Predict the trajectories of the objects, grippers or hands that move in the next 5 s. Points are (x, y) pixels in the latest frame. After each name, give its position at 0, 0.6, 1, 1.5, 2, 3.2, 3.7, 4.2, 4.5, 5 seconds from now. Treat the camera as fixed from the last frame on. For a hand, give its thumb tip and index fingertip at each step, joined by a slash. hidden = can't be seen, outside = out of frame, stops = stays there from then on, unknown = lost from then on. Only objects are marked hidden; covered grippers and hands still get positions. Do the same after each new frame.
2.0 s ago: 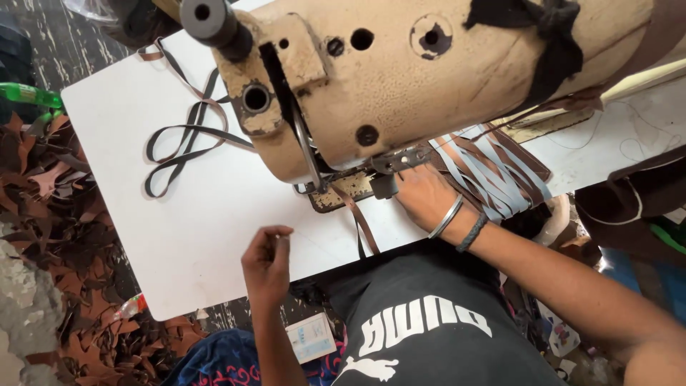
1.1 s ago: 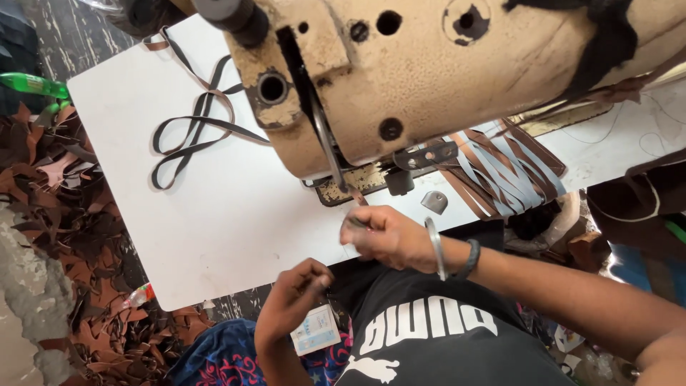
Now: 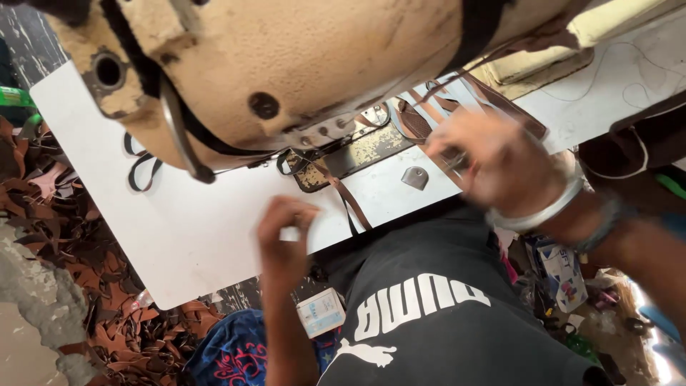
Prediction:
small metal seam guide: (415, 178) (426, 187) (405, 200) hidden hidden hidden hidden hidden hidden hidden
brown leather strip: (352, 204) (352, 204) (352, 204) (352, 204) (352, 204) (279, 192) (348, 193) (352, 191) (329, 163) (328, 177)
long black strip: (350, 221) (350, 221) (350, 221) (350, 221) (350, 221) (350, 221) (350, 221) (350, 221) (341, 208) (342, 192)
left hand: (313, 212)/(312, 214) (420, 196)/(430, 179) (424, 187)/(423, 177) (342, 191)/(345, 205) (325, 176)/(300, 158) (291, 201)/(261, 167) (302, 154)/(276, 121) (314, 145)/(292, 115) (329, 172)/(299, 141) (294, 147)/(326, 137)
right hand: (466, 146)/(439, 144) (586, 187)/(568, 186) (560, 113)/(550, 102) (380, 167)/(373, 161) (392, 115)/(400, 112) (317, 189)/(277, 172) (318, 158)/(322, 143) (319, 144)/(322, 119) (343, 185)/(352, 173) (349, 228)/(352, 235)

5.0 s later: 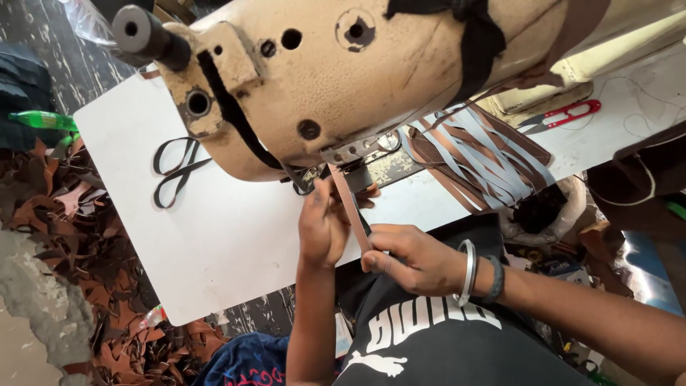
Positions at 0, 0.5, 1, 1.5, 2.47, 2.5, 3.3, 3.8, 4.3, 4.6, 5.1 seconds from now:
brown leather strip: (350, 209) (365, 240) (369, 240) (369, 240) (369, 238) (368, 237) (342, 190) (262, 176) (158, 156) stops
long black strip: (363, 223) hidden hidden hidden hidden hidden (380, 245) (378, 246) (368, 234) stops
left hand: (318, 181)/(348, 172) (320, 170)/(332, 183) (324, 172)/(334, 182) (323, 171)/(334, 184) (323, 173)/(332, 185) (323, 173)/(333, 185) (323, 176)/(333, 186) (325, 184)/(335, 201) (315, 206)/(312, 192) (303, 184)/(299, 169) (281, 179)/(273, 167)
right hand: (372, 259)/(375, 266) (375, 270)/(384, 279) (377, 269)/(383, 277) (375, 270)/(379, 278) (375, 271)/(381, 278) (376, 272)/(382, 279) (385, 156)/(389, 154) (398, 116)/(380, 120) (404, 138)/(398, 144) (432, 142)/(435, 146) (414, 140)/(434, 144)

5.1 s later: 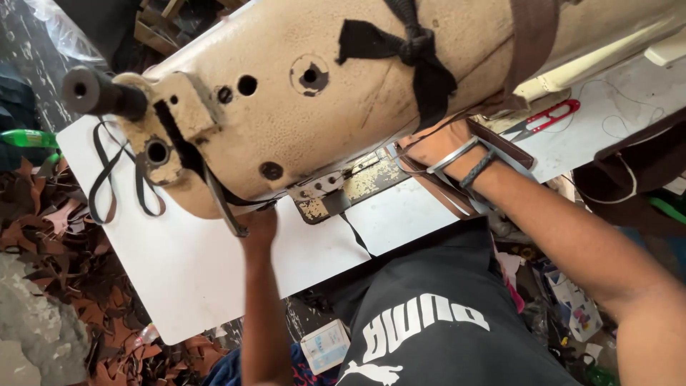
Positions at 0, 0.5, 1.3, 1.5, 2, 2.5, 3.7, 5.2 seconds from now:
long black strip: (357, 236) (357, 236) (357, 236) (357, 236) hidden hidden hidden (344, 229)
brown leather strip: hidden hidden (422, 166) (448, 186) (524, 206) hidden (427, 241) (330, 225)
left hand: (270, 186)/(262, 174) (332, 222)/(333, 224) (401, 148)/(421, 149) (402, 134)/(415, 128) (396, 135)/(405, 131) (393, 122)/(398, 118) (338, 196)/(363, 186) (318, 204)/(309, 188)
right hand: (402, 141)/(422, 144) (376, 143)/(393, 139) (438, 195)/(425, 187) (480, 235)/(474, 248) (545, 246)/(549, 253) (433, 144)/(442, 135) (504, 262)/(501, 253) (343, 269)/(338, 268)

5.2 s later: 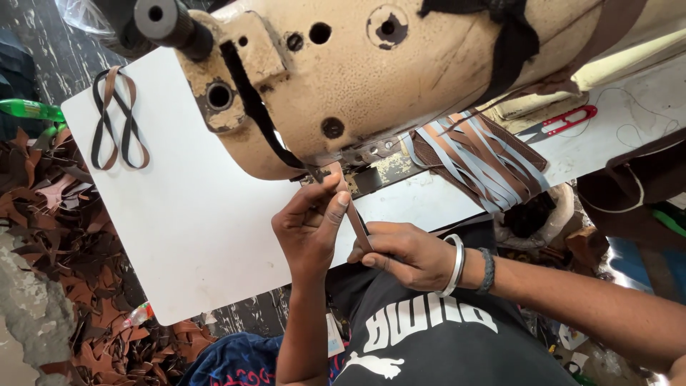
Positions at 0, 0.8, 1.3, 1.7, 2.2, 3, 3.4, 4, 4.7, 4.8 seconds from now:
long black strip: (362, 224) (364, 230) (372, 239) stops
brown leather strip: (354, 218) (349, 211) (366, 241) stops
left hand: (342, 195)/(334, 178) (319, 166)/(350, 169) (321, 166)/(335, 173) stops
right hand: (365, 263)/(359, 262) (370, 277)/(362, 273) (375, 274)/(372, 277) stops

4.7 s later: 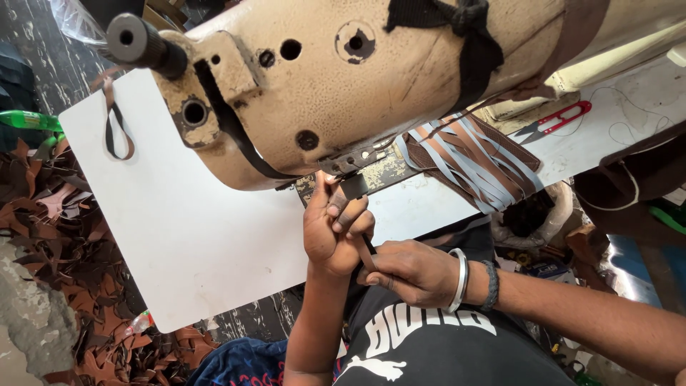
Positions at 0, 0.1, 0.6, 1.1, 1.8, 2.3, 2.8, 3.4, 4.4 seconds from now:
brown leather strip: (363, 250) (363, 250) (365, 251) (365, 251) (362, 250) (363, 248) (363, 250) (362, 250) (336, 189)

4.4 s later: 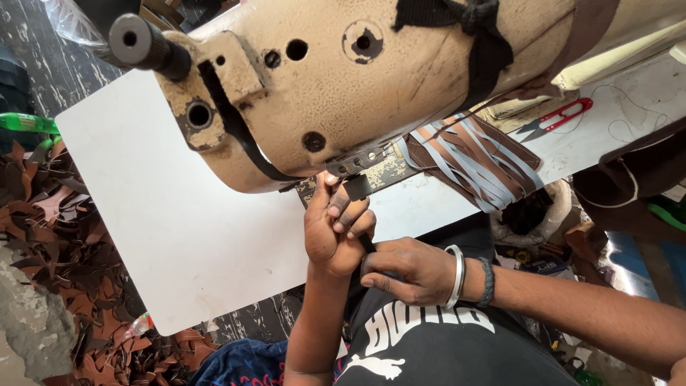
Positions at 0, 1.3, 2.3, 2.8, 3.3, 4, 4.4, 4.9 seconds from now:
long black strip: (368, 244) (372, 211) stops
brown leather strip: hidden hidden (382, 261) (391, 256) (387, 242) (364, 255) (376, 253) (342, 241)
left hand: (318, 176)/(329, 185) (229, 146)/(233, 139) (334, 219)/(349, 215) (293, 219)/(310, 216) (354, 255)/(361, 259) (243, 275)/(248, 279) (355, 262)/(353, 249) (337, 242)/(322, 233)
right hand: (368, 285)/(380, 284) (415, 123)/(420, 109) (420, 279)/(421, 277) (429, 269)/(426, 263) (428, 239)/(425, 237) (485, 229)/(478, 220) (389, 267)/(369, 235) (374, 263)/(359, 247)

